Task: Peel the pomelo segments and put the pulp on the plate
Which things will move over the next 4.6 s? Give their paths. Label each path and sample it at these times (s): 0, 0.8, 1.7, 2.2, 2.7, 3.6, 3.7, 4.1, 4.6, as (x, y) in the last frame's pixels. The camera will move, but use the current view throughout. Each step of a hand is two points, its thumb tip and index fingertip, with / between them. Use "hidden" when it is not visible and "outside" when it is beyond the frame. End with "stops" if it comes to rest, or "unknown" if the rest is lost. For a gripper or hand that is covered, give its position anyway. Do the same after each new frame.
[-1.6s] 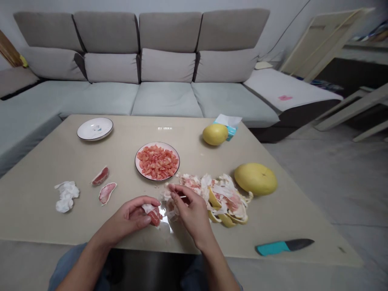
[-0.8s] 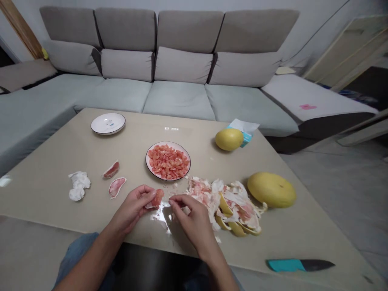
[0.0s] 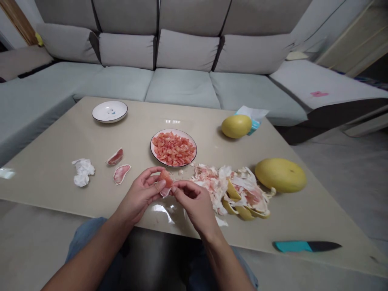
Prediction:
left hand: (167, 180)/(163, 169) (169, 179)/(163, 169) (169, 179)/(165, 172) (168, 179)/(165, 174) (166, 178)/(165, 174) (166, 178)/(171, 178) (166, 177)/(170, 178) (166, 176)/(167, 174) (171, 181)/(167, 174)
right hand: (172, 187)/(169, 188) (178, 184)/(174, 181) (174, 188)/(171, 187) (173, 187)/(171, 186) (174, 187)/(172, 188) (175, 188)/(175, 190) (178, 187)/(174, 187) (178, 185)/(174, 186) (173, 185)/(171, 186)

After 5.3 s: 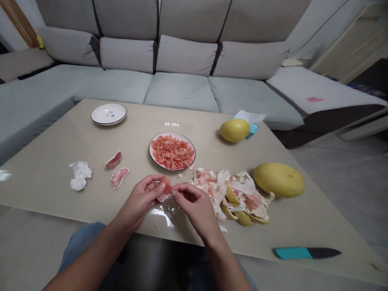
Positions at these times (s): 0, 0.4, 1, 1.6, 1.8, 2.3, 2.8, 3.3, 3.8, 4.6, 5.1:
left hand: (167, 183)/(166, 179) (166, 183)/(167, 180) (163, 183)/(165, 192) (165, 181)/(168, 177) (165, 181)/(168, 177) (170, 191)/(166, 176) (171, 200)/(171, 181) (170, 190)/(173, 183) (165, 182)/(170, 181) (162, 180)/(168, 177) (168, 184)/(174, 183)
right hand: (171, 190)/(171, 193) (174, 190)/(173, 192) (183, 187)/(180, 181) (167, 192)/(165, 192) (167, 194)/(165, 194) (169, 192)/(166, 193) (170, 198)/(165, 200) (178, 195)/(175, 196) (180, 202)/(176, 200) (174, 191)/(183, 173) (172, 194)/(170, 204)

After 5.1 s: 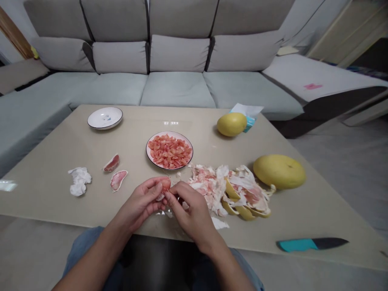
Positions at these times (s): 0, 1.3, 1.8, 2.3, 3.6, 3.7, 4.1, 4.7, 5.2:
pink pomelo segment: (164, 187) (161, 186) (162, 191) (159, 190) (161, 194) (161, 194) (159, 192) (154, 189) (154, 193)
left hand: (164, 184)/(170, 183) (167, 189)/(164, 181) (167, 194)/(169, 187) (167, 192)/(166, 185) (168, 193)/(166, 190) (168, 194)/(165, 189) (167, 194)/(163, 188) (165, 194)/(165, 183) (164, 194)/(167, 187)
right hand: (168, 194)/(167, 204) (180, 188)/(175, 181) (176, 190)/(171, 189) (180, 187)/(178, 191) (173, 194)/(173, 192) (172, 193)/(172, 190) (170, 191)/(170, 189) (177, 185)/(171, 191) (172, 186)/(169, 184)

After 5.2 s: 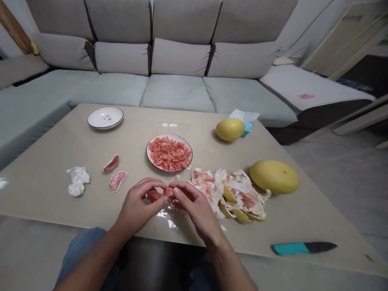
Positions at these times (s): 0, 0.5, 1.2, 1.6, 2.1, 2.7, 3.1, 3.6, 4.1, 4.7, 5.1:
pink pomelo segment: (155, 195) (155, 196) (155, 198) (156, 194) (157, 195) (155, 192) (153, 193) (163, 197) (160, 192) (161, 195) (157, 186)
left hand: (165, 196)/(167, 189) (163, 198)/(170, 191) (171, 202)/(169, 197) (169, 198)/(167, 192) (169, 199)/(169, 191) (168, 193)/(164, 189) (167, 193)/(164, 188) (167, 196)/(169, 196) (166, 191)/(167, 190) (163, 187)/(168, 195) (158, 180)/(162, 186)
right hand: (173, 189)/(169, 186) (171, 198)/(167, 190) (169, 200)/(173, 201) (169, 201)/(171, 197) (173, 199)/(171, 194) (169, 198)/(168, 192) (171, 195)/(169, 191) (175, 198)/(170, 196) (172, 195)/(171, 196) (175, 197)/(174, 198) (175, 195)/(174, 197)

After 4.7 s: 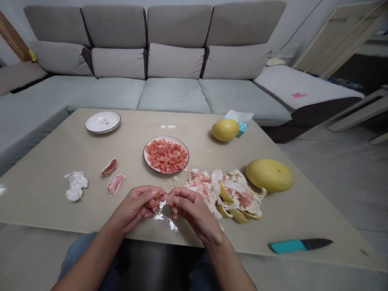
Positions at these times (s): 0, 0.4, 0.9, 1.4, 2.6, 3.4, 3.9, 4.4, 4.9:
pink pomelo segment: (158, 197) (153, 189) (151, 188) (156, 188) (157, 193) (158, 194) (159, 196) (155, 195) (150, 174)
left hand: (159, 189)/(164, 197) (154, 183)/(158, 188) (153, 180)/(158, 184) (158, 186)/(161, 185) (159, 188)/(161, 189) (160, 192)/(164, 194) (161, 193)/(164, 197) (154, 193)/(160, 194) (157, 172)/(158, 171)
right hand: (171, 199)/(170, 199) (170, 197)/(170, 199) (171, 168)/(170, 158) (163, 187)/(159, 190) (169, 186)/(165, 190) (169, 191)/(165, 191) (166, 192)/(167, 201) (186, 195)/(179, 186) (187, 190)/(179, 180)

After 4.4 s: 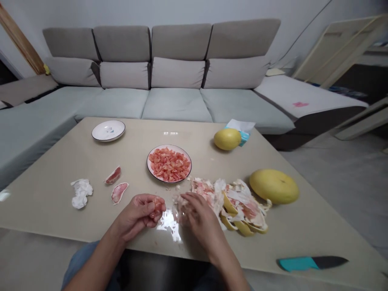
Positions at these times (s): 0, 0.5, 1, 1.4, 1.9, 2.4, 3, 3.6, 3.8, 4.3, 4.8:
pink pomelo segment: (158, 205) (153, 183) (150, 165) (160, 188) (164, 190) (166, 193) (157, 184) (157, 186) (156, 185) (155, 186) (160, 190)
left hand: (158, 203)/(163, 204) (161, 182)/(161, 180) (155, 158)/(156, 159) (163, 190)/(164, 179) (162, 191)/(165, 188) (166, 195)/(168, 191) (158, 187)/(159, 182) (157, 186)/(159, 182) (158, 186)/(159, 181) (159, 187)/(158, 181) (163, 193)/(163, 189)
right hand: (189, 205)/(182, 196) (190, 200)/(182, 190) (190, 198)/(187, 202) (178, 213)/(171, 198) (176, 207)/(174, 205) (173, 201)/(171, 191) (172, 174)/(169, 171) (164, 189)/(161, 190) (167, 188)/(164, 191) (171, 176)/(170, 180) (166, 192)/(163, 191)

